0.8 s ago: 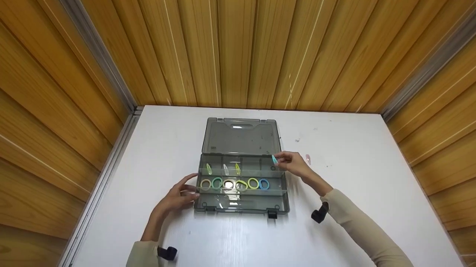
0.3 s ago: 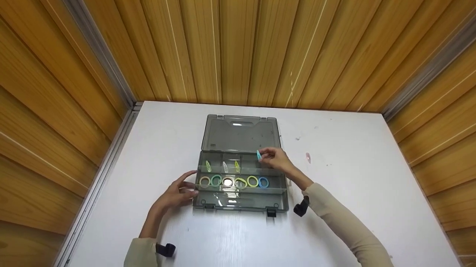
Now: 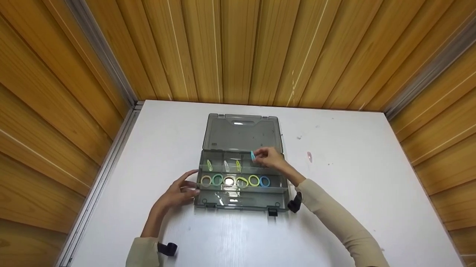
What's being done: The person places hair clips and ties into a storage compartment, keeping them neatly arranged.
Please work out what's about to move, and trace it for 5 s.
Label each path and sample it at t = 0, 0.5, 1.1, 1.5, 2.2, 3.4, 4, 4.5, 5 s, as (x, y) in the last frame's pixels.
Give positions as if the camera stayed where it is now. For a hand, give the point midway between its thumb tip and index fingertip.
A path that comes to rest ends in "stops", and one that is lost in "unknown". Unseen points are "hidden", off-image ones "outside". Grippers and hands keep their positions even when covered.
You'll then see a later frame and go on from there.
light blue hair clip: (253, 156) (250, 162) stops
pink hair clip: (309, 156) (309, 156) (309, 156) (309, 156) (309, 156) hidden (307, 161) (306, 164) (306, 169)
right hand: (258, 161) (256, 166) (254, 167) (254, 167) (266, 162) (313, 160) (313, 163) (312, 167) (312, 173)

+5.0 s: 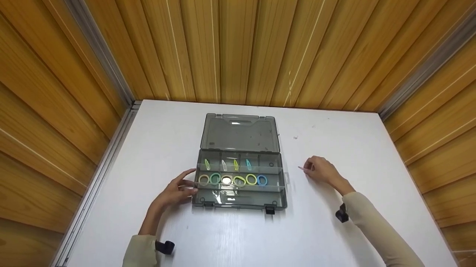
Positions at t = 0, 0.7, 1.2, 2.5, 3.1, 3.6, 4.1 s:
pink hair clip: (303, 168) (301, 170) (292, 166) (266, 155) (262, 161) stops
right hand: (309, 172) (306, 173) (296, 170) (270, 156) (267, 163) stops

